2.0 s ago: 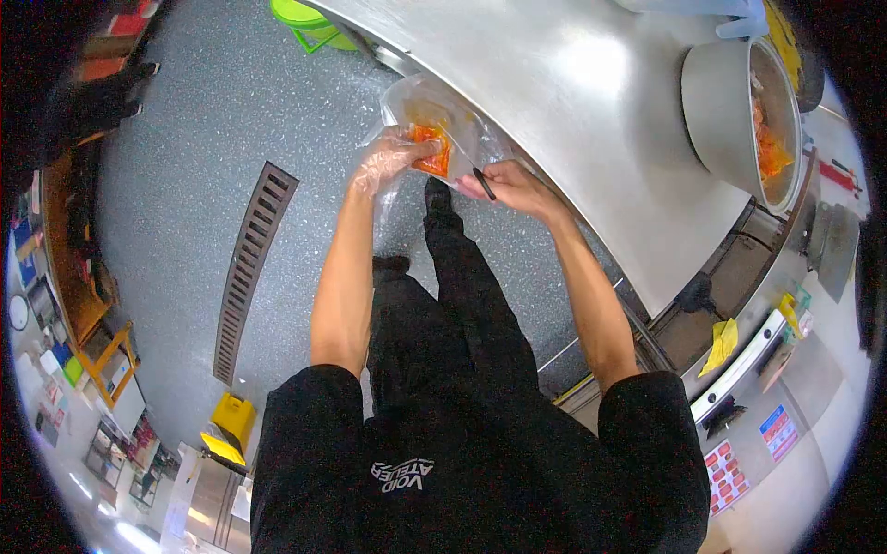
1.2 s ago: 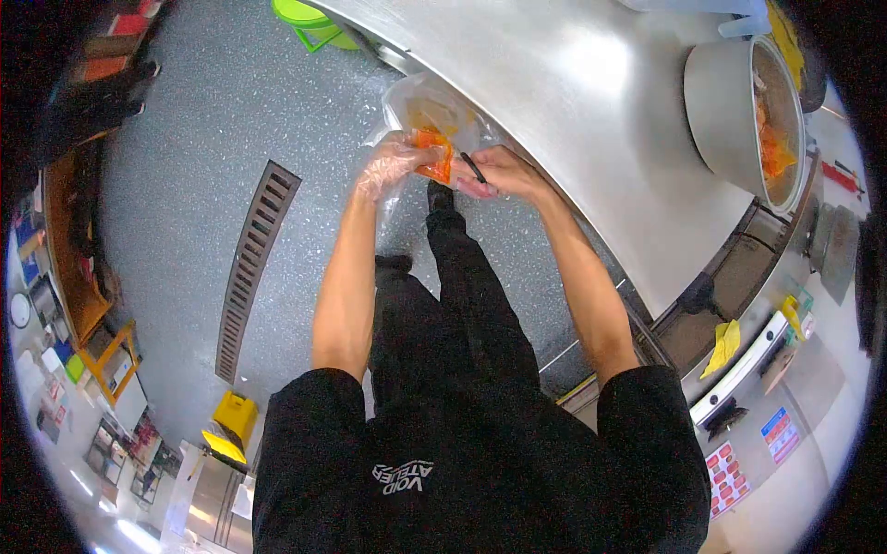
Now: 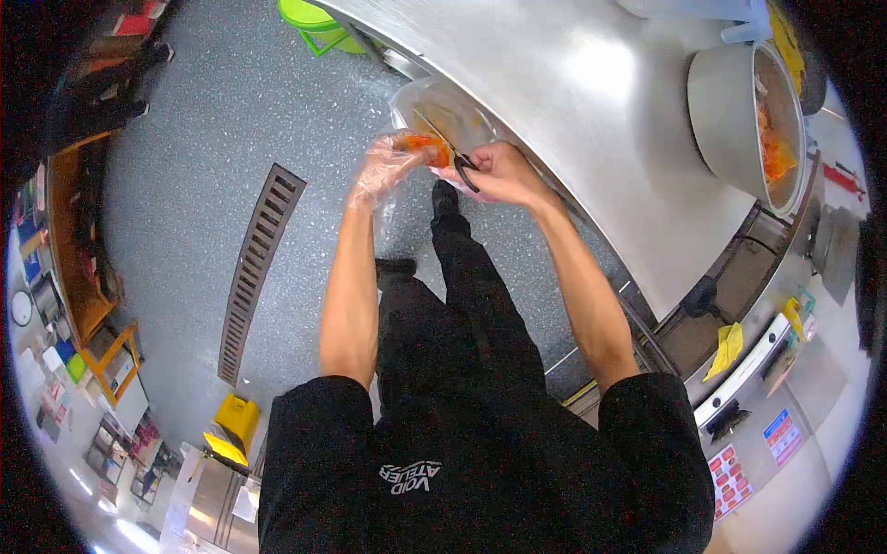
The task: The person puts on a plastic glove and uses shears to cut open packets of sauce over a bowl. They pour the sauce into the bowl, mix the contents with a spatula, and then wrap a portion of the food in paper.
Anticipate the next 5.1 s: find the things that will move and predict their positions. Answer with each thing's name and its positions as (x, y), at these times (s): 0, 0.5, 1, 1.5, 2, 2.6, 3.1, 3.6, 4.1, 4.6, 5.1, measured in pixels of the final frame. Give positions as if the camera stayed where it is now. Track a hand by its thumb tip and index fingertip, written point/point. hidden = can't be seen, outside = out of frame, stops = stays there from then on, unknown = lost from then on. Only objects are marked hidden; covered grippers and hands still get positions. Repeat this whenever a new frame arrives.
orange sauce packet: (428, 150) (432, 147) (409, 147) (200, 194) (123, 310) (91, 356) (87, 353) (39, 304) (40, 261) stops
black-handled scissors: (453, 152) (469, 173) (475, 168) (380, 151) (80, 243) (124, 187) (71, 237) (42, 227) (41, 214) stops
white and red plastic sack: (441, 119) (440, 124) (440, 131) (366, 146) (115, 307) hidden hidden hidden hidden hidden hidden
left hand: (434, 151)/(433, 145) (430, 139)/(430, 131) (401, 138)/(399, 133) (177, 208)/(179, 195) (118, 319)/(119, 313) (91, 364)/(92, 360) (86, 361)/(88, 356) (39, 307)/(39, 303) (40, 264)/(40, 263) stops
right hand: (444, 173)/(475, 186) (450, 173)/(477, 194) (454, 172)/(482, 191) (374, 167)/(385, 182) (80, 237)/(93, 267) (123, 192)/(132, 193) (70, 242)/(73, 235) (42, 231)/(43, 227) (40, 216)/(42, 214) stops

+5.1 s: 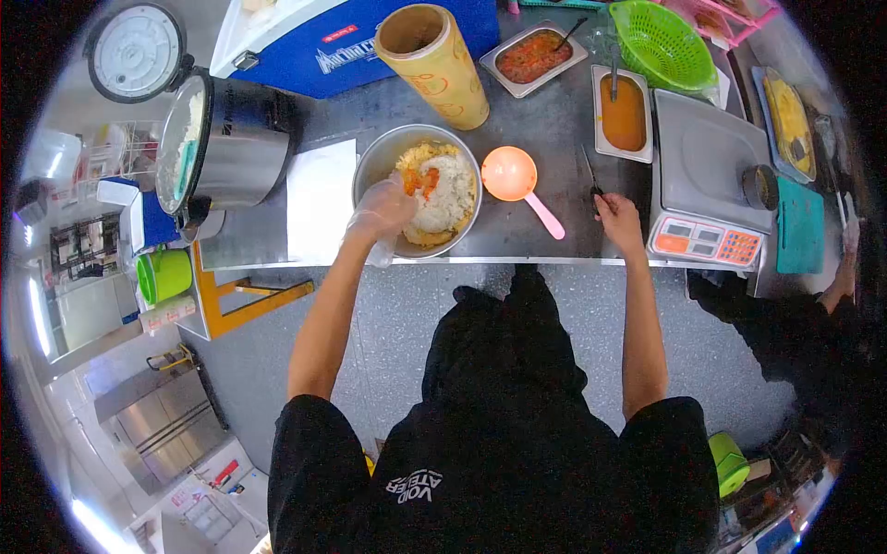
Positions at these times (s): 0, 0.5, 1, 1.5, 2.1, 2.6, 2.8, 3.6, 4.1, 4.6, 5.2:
orange sauce packet: (412, 181) (421, 200) (413, 190) (421, 171) (426, 154) (431, 155) (429, 154) (418, 161) (329, 252) (228, 429) (352, 534)
left hand: (412, 205)/(406, 191) (413, 213)/(405, 195) (404, 200)/(403, 195) (414, 185)/(406, 188) (416, 167)/(409, 162) (432, 166)/(424, 166) (434, 163)/(421, 168) (417, 166)/(419, 161) (318, 253)/(330, 236) (226, 437)/(224, 423) (352, 538)/(353, 535)
right hand: (596, 197)/(598, 204) (587, 199)/(590, 208) (589, 195)/(591, 205) (591, 191)/(592, 200) (588, 192)/(591, 203) (590, 192)/(593, 199) (589, 198)/(598, 198) (581, 215)/(587, 209) (455, 296)/(463, 287) (416, 342)/(427, 342) (256, 409)/(259, 407)

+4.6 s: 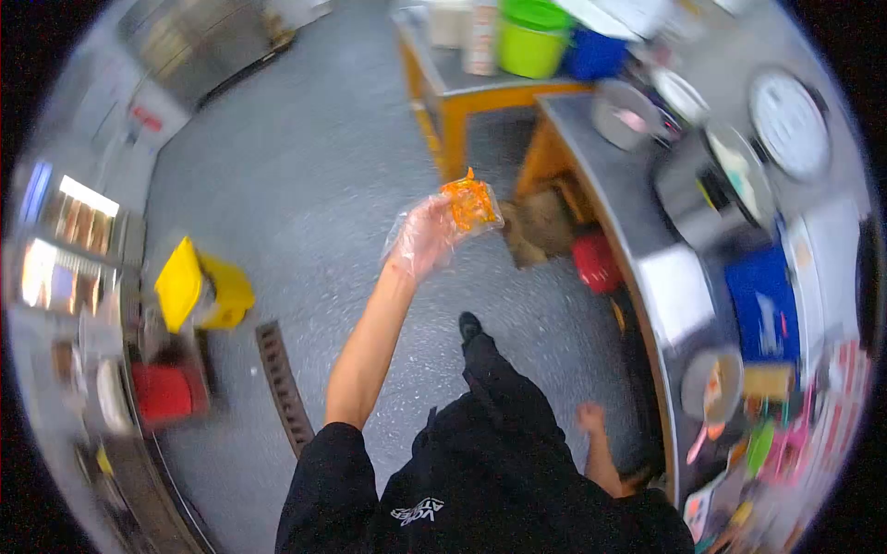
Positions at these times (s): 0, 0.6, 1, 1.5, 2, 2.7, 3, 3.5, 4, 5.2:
orange sauce packet: (470, 202) (184, 388) (182, 404) (176, 384) (154, 313) hidden hidden hidden hidden hidden
left hand: (450, 196)/(470, 187) (178, 391)/(181, 387) (178, 411)/(179, 405) (171, 388)/(174, 387) (147, 316)/(157, 314) (285, 432)/(315, 434) (341, 235)/(367, 227) (353, 496)/(361, 478) (389, 471)/(395, 457) outside
right hand: (579, 406)/(579, 414) (340, 180)/(346, 185) (248, 257)/(256, 257) (250, 265)/(251, 263) (184, 262)/(190, 262) (179, 359)/(182, 359) (202, 386)/(206, 383) (252, 444)/(251, 437) (264, 465)/(263, 460) (293, 539)/(294, 538)

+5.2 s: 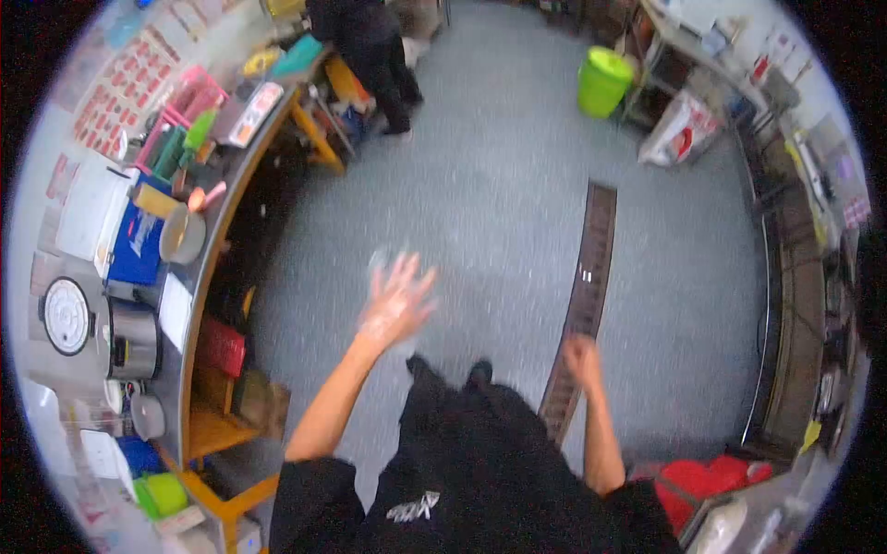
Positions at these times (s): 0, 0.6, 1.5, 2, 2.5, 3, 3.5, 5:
left hand: (431, 306)/(432, 270) (490, 351)/(498, 316) (360, 292)/(375, 295) (319, 320)/(326, 323) (325, 334)/(334, 327) (442, 285)/(498, 279) (483, 375)/(500, 340) (479, 377)/(489, 340)
right hand: (567, 351)/(569, 348) (503, 309)/(506, 300) (558, 328)/(562, 317) (559, 365)/(563, 361) (559, 385)/(564, 382) (556, 337)/(553, 335) (562, 319)/(563, 308) (516, 332)/(522, 319)

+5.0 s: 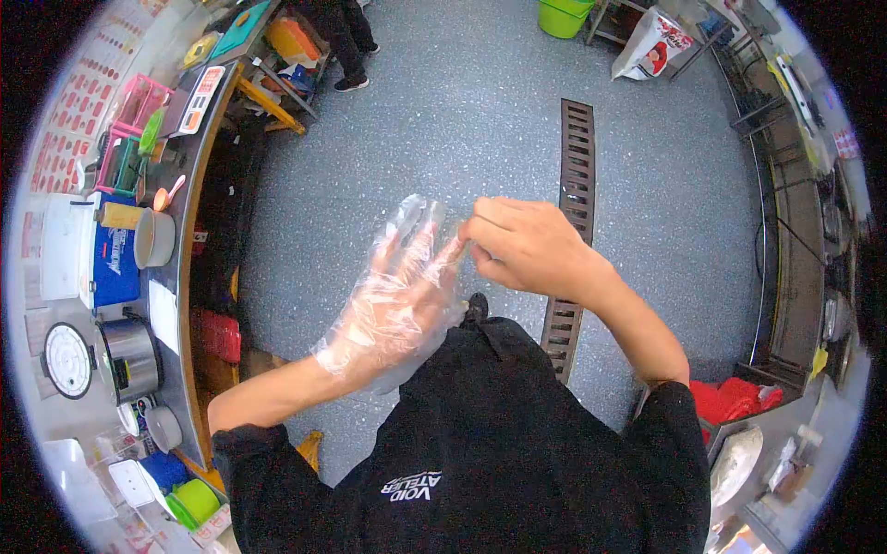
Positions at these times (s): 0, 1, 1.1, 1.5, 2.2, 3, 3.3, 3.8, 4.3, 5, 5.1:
pink plastic scoop: (164, 198) (164, 198) (164, 198) (164, 198) (164, 198) (164, 198) (164, 198) (164, 198) (164, 198) (157, 193) (143, 188)
clear plastic glove: (405, 294) (393, 265) (392, 262) (312, 271) (298, 449) (97, 222) (122, 190) (115, 168) (125, 126) hidden hidden
left hand: (447, 313)/(451, 268) (379, 308)/(404, 267) (365, 292)/(387, 260) (300, 313)/(306, 288) (297, 451)/(304, 443) (103, 225)/(106, 223) (123, 195)/(126, 187) (112, 181)/(110, 173) (136, 253)/(131, 254) (135, 268)/(138, 270) (137, 267)/(141, 269)
right hand: (480, 254)/(484, 237) (479, 241)/(484, 223) (466, 239)/(472, 222) (360, 232)/(366, 219) (355, 287)/(365, 284) (245, 183)/(251, 185) (162, 160)/(163, 157) (115, 155)/(117, 155) (117, 115)/(120, 110) (168, 179)/(171, 177) (154, 178)/(155, 175)

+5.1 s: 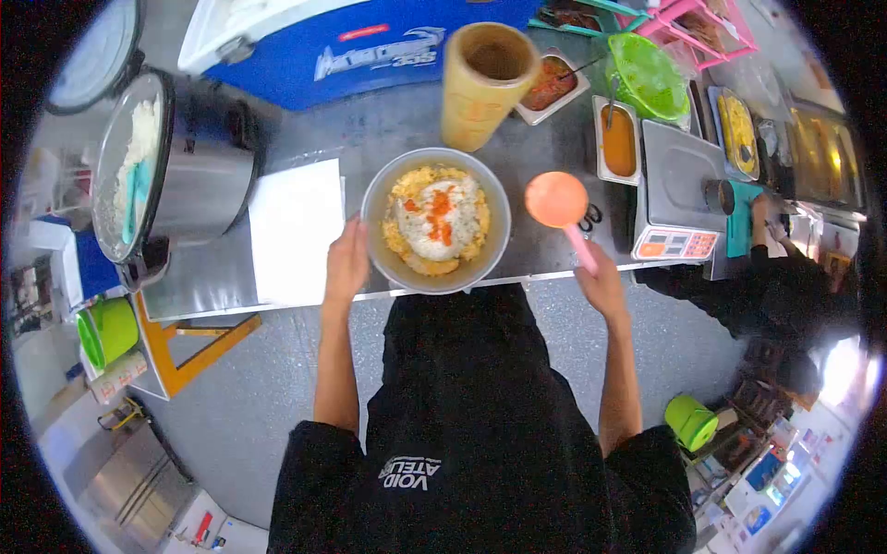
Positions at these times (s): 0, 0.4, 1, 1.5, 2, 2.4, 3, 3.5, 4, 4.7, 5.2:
metal mixing bowl of rice: (435, 220) (441, 216) (443, 219) (441, 219) (444, 220) (443, 219) (442, 217) (441, 214) (442, 220) (453, 218) (460, 219)
pink plastic scoop: (560, 206) (434, 190) (422, 223) (416, 241) (400, 255) (411, 199) (424, 249) (443, 234) (416, 218) (435, 211) (431, 188)
left hand: (363, 229)/(358, 216) (364, 224)/(363, 210) (360, 221)/(359, 206) (360, 220)/(359, 204) (364, 220)/(362, 203) (363, 219)/(361, 202) (361, 218)/(358, 198) (363, 224)/(353, 199) (375, 253)/(364, 224) (388, 258)/(376, 229) (381, 233)/(380, 208)
right hand: (578, 262)/(582, 246) (471, 224)/(479, 196) (466, 233)/(472, 216) (454, 253)/(460, 237) (456, 258)/(441, 228) (461, 222)/(444, 191) (458, 252)/(484, 255) (473, 259)/(467, 233) (455, 246)/(450, 214) (468, 253)/(473, 226) (468, 224)/(478, 195)

